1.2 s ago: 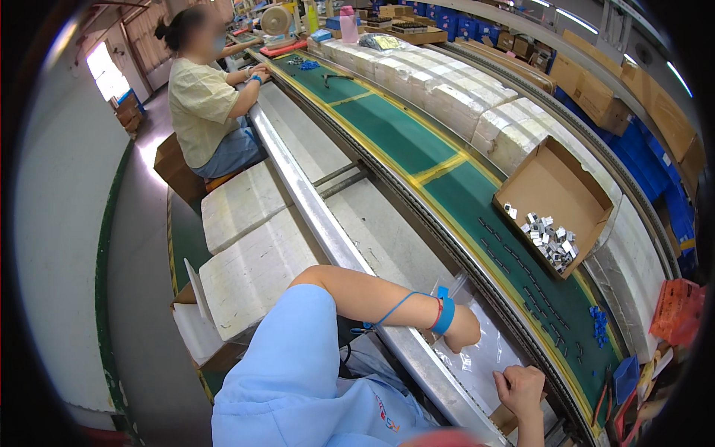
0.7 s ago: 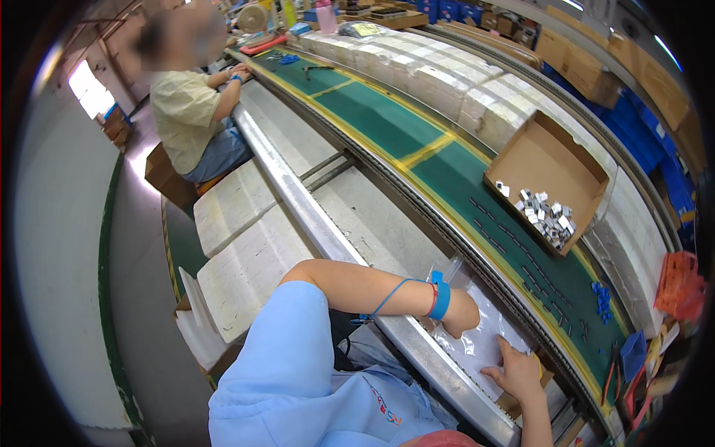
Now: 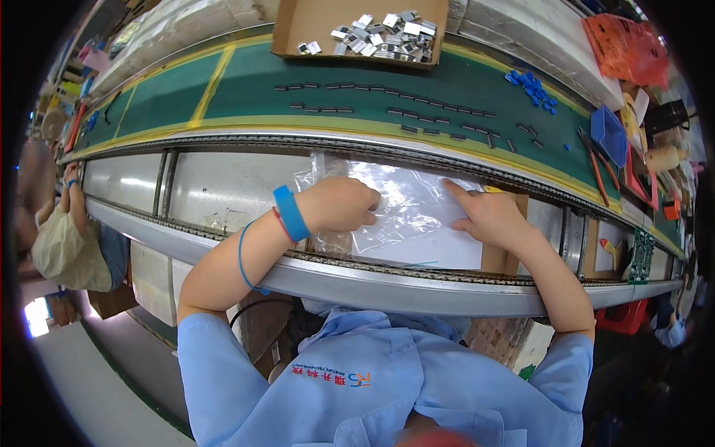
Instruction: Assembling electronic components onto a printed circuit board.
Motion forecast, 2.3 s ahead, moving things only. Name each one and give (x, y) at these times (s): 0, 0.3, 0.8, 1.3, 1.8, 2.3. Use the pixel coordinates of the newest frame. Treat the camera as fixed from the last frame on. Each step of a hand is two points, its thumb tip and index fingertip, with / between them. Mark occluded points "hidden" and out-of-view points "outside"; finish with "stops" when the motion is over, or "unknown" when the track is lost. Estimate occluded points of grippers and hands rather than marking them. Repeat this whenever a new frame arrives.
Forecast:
right hand: (457, 231)/(450, 186) (461, 230)/(452, 189) (459, 233)/(449, 192) (441, 244)/(441, 218) (435, 244)/(439, 231) (481, 222)/(485, 214)

